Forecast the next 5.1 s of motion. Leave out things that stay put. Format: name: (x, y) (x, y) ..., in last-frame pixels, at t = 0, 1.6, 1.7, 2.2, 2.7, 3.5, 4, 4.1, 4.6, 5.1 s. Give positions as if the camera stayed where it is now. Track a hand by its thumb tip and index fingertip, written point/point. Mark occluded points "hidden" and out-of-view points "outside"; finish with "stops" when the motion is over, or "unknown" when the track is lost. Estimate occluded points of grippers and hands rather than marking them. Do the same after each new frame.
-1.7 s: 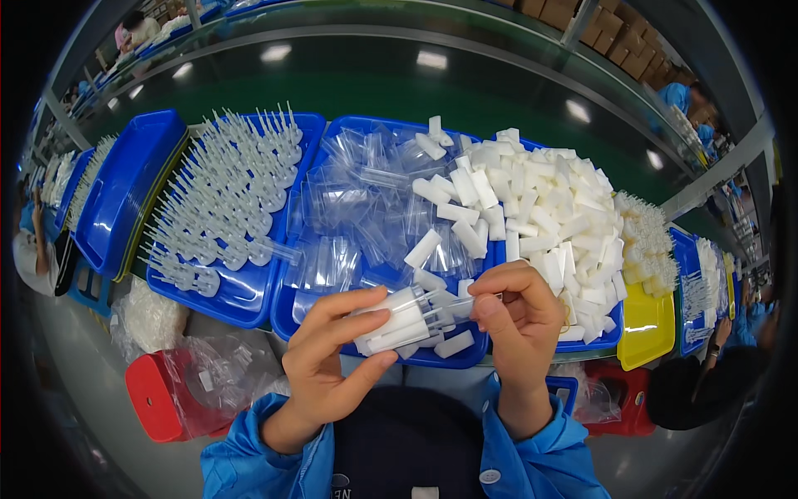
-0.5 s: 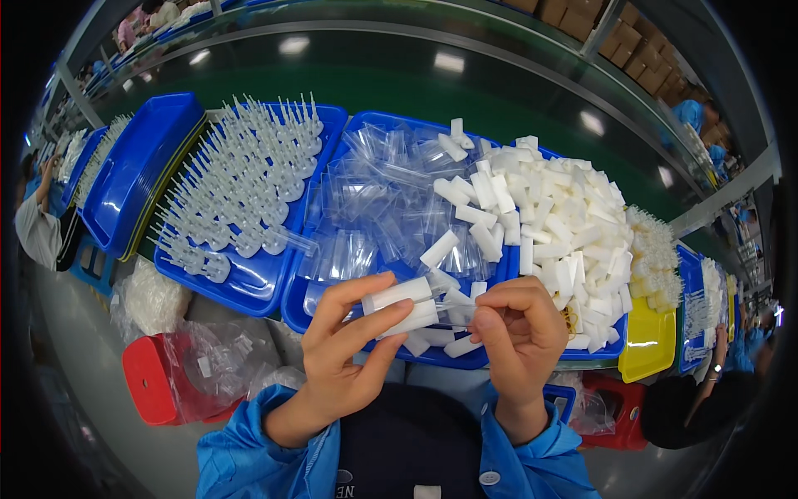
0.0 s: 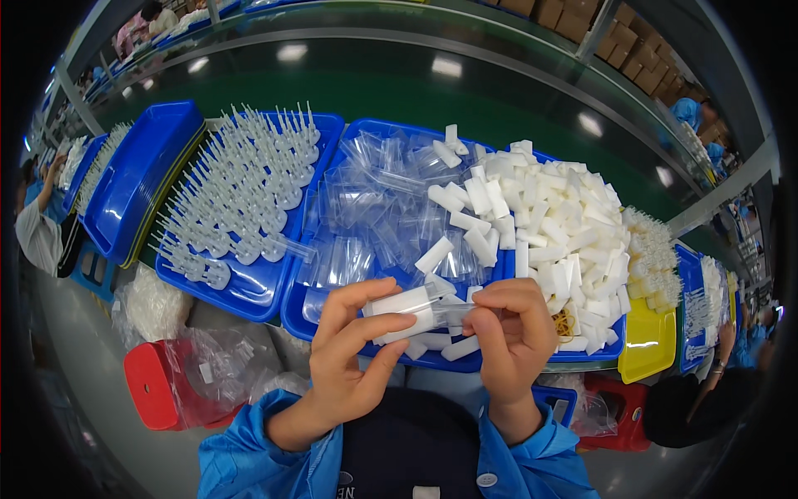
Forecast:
pronged holder with white foam pieces and clear sleeves: (404, 313) (422, 302) (426, 303) (422, 325) (435, 353) (440, 352) (442, 355) (440, 353) (420, 328) (432, 316)
clear plastic sleeve: (456, 312) (447, 278) (447, 282) (436, 321) (442, 352) hidden hidden hidden hidden hidden
yellow rubber band: hidden hidden hidden hidden hidden hidden hidden hidden (569, 318) (622, 276)
left hand: (402, 342)/(406, 321) (419, 335)/(403, 299) (418, 336)/(400, 299) (421, 361)/(395, 300) (427, 390)/(412, 319) (435, 384)/(425, 323) (435, 384)/(425, 324) (433, 385)/(421, 324) (413, 361)/(389, 300) (413, 336)/(411, 292)
right hand: (469, 313)/(480, 299) (408, 338)/(477, 268) (412, 339)/(471, 268) (444, 349)/(475, 301) (459, 363)/(488, 354) (469, 368)/(475, 379) (469, 368)/(476, 383) (466, 373)/(474, 382) (577, 323)/(582, 315) (616, 292)/(624, 287)

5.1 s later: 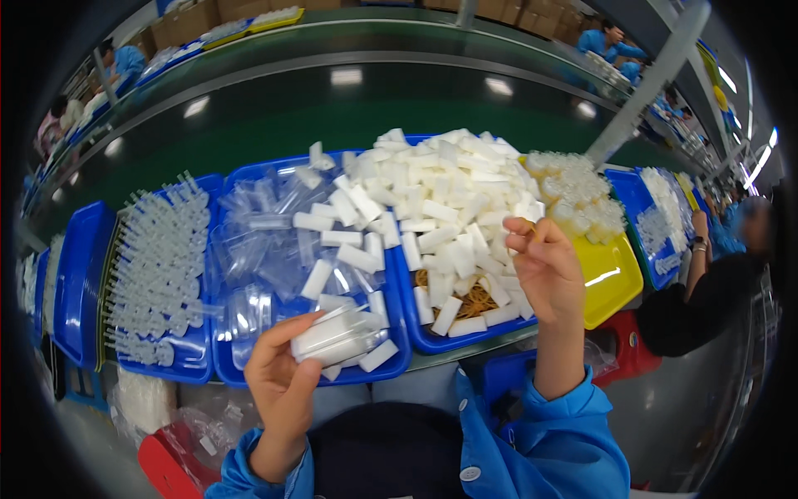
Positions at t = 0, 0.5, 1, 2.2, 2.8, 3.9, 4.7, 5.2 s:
pronged holder with white foam pieces and clear sleeves: (332, 337) (332, 360) (338, 376) (414, 366) (612, 259) hidden hidden hidden
yellow rubber band: (530, 231) (320, 361) (343, 375) (390, 361) hidden hidden hidden hidden
white pronged plastic holder: (158, 353) (158, 353) (158, 353) (158, 353) (158, 353) (153, 354) (144, 345) (333, 352)
white foam piece: hidden hidden hidden hidden hidden hidden (471, 249) (427, 309)
left hand: (318, 360)/(306, 320) (291, 371)/(308, 328) (342, 406)/(322, 389) (380, 343)/(400, 315) (465, 383)/(478, 349) (175, 363)/(152, 360) (153, 365)/(130, 342) (341, 377)/(312, 326)
right hand: (529, 249)/(536, 242) (375, 373)/(356, 336) (403, 390)/(368, 318) (361, 377)/(369, 344) (601, 262)/(614, 252) (533, 237)/(539, 211) (474, 262)/(471, 243) (439, 325)/(436, 306)

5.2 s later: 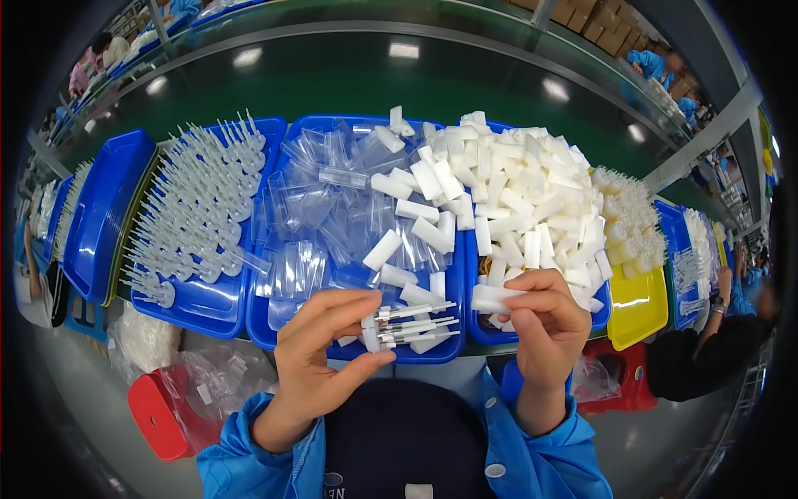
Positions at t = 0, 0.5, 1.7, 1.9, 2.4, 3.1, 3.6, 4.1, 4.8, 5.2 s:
white pronged plastic holder: (397, 328) (396, 326) (380, 316) (375, 311) (368, 304) (385, 323) (391, 325) (406, 340) (352, 312) (357, 313)
white foam piece: (496, 299) (479, 317) (398, 325) (393, 319) (385, 314) (404, 332) (407, 333) (418, 350) (364, 322) (377, 322)
white foam piece: (430, 339) (430, 339) (430, 339) (430, 339) (404, 343) (459, 304) (463, 314) (424, 332) (358, 309) hidden
white foam piece: hidden hidden hidden hidden hidden (411, 298) (411, 298) (411, 298) (416, 304) (454, 314)
left hand: (393, 355)/(378, 297) (392, 356)/(379, 296) (370, 343)/(359, 296) (366, 338)/(354, 292) (358, 335)/(339, 284) (378, 350)/(361, 302) (382, 349)/(374, 301) (397, 362)/(393, 312) (340, 340)/(319, 294) (357, 345)/(337, 291)
right hand: (504, 318)/(508, 298) (485, 333)/(488, 308) (443, 341)/(438, 330) (445, 336)/(442, 329) (420, 359)/(418, 341) (476, 320)/(480, 300) (471, 329)/(475, 304) (445, 348)/(443, 340) (431, 313)/(439, 298) (448, 313)/(455, 308)

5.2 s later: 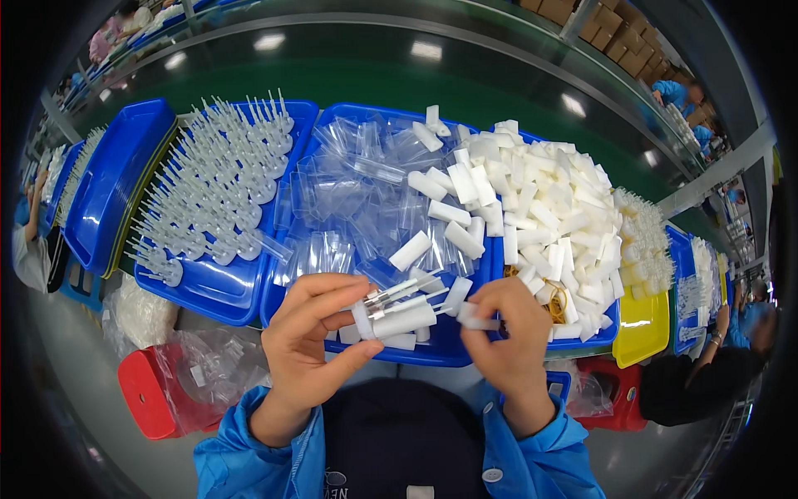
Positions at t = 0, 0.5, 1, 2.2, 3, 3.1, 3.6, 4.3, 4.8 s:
white pronged plastic holder: (389, 311) (407, 327) (411, 332) (430, 346) (389, 313) (394, 321) (404, 325) (413, 335) (379, 307)
white foam piece: (404, 321) (421, 334) (426, 342) hidden hidden hidden hidden hidden hidden
white foam piece: (478, 318) (478, 322) (480, 323) (442, 339) (401, 321) (407, 331) (415, 339) hidden hidden
white foam piece: hidden hidden hidden hidden (473, 303) (486, 306) (482, 318) (425, 339) (389, 318)
left hand: (380, 343)/(366, 286) (397, 357)/(387, 303) (400, 361)/(394, 306) (418, 367)/(432, 315) (380, 343)/(365, 288) (385, 349)/(372, 294) (393, 353)/(385, 297) (398, 358)/(394, 304) (365, 340)/(349, 287)
right hand: (469, 317)/(478, 312) (486, 336)/(489, 316) (490, 339)/(492, 315) (457, 357)/(456, 346) (471, 311)/(478, 289) (479, 315)/(486, 288) (492, 322)/(494, 307) (451, 355)/(449, 332) (448, 309)/(453, 301)

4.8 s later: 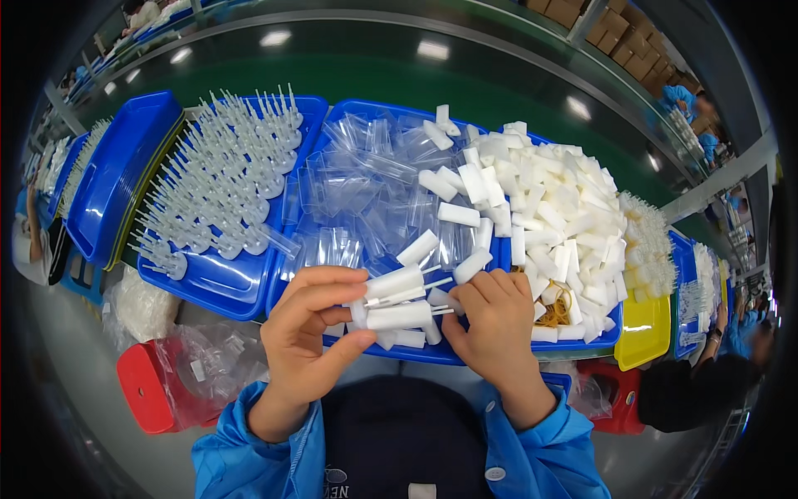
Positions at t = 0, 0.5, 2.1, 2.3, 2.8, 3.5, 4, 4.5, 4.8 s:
white pronged plastic holder: (389, 304) (412, 322) (364, 290) (386, 297) (418, 312) (416, 311) stops
white foam piece: (399, 316) (422, 338) hidden hidden hidden hidden hidden hidden hidden
white foam piece: (445, 301) (481, 313) (373, 308) hidden hidden hidden hidden hidden hidden
clear plastic sleeve: hidden hidden hidden (485, 265) (489, 322) (500, 307) (495, 298) (484, 315) (482, 318)
left hand: (374, 337)/(360, 284) (396, 353)/(389, 299) (343, 323)/(336, 269) (372, 332)/(365, 278) (406, 345)/(403, 299) (410, 342)/(410, 301) (402, 341)/(400, 294) stops
right hand: (455, 308)/(460, 300) (496, 308)/(501, 289) (465, 272)/(470, 238) (477, 289)/(485, 255) (507, 332)/(497, 298) (513, 327)/(508, 288) (511, 317)/(516, 294) (492, 329)/(510, 298) (488, 331)/(506, 302)

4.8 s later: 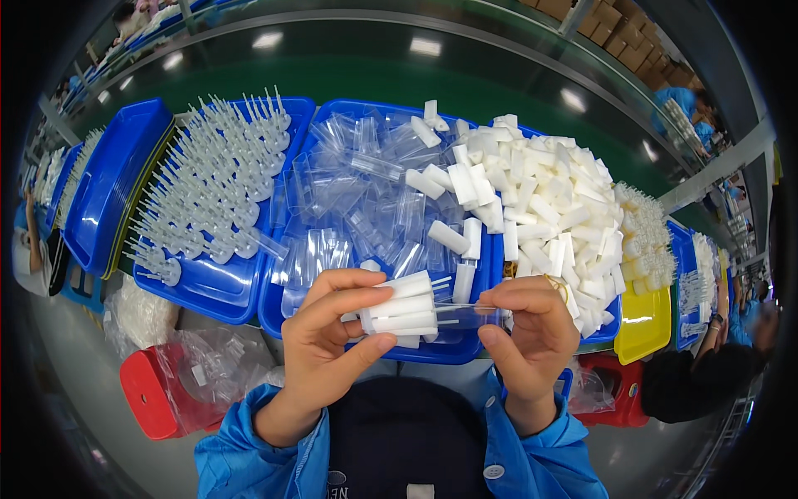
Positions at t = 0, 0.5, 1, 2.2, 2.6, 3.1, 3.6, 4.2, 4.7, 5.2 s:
white pronged plastic holder: (399, 308) (401, 315) (399, 314) (339, 268) (370, 305) (395, 318) (397, 318) (406, 325) (417, 318) (389, 295)
clear plastic sleeve: (473, 316) (474, 320) (457, 306) (353, 270) (388, 320) hidden hidden hidden hidden hidden
clear plastic sleeve: hidden hidden hidden hidden (489, 277) (480, 305) (468, 313) (474, 318) (460, 295) (414, 283)
left hand: (393, 341)/(389, 293) (396, 346)/(403, 313) (395, 345)/(400, 311) (347, 300)/(311, 249) (364, 336)/(348, 281) (389, 351)/(383, 305) (390, 352)/(386, 304) (397, 360)/(405, 322) (415, 352)/(420, 310) (389, 330)/(356, 276)
right hand: (479, 329)/(496, 299) (474, 329)/(497, 301) (467, 317)/(492, 272) (440, 305)/(438, 281) (482, 298)/(484, 256) (490, 313)/(495, 281) (477, 317)/(481, 289) (481, 323)/(487, 299) (423, 332)/(491, 264) (423, 320)/(445, 269)

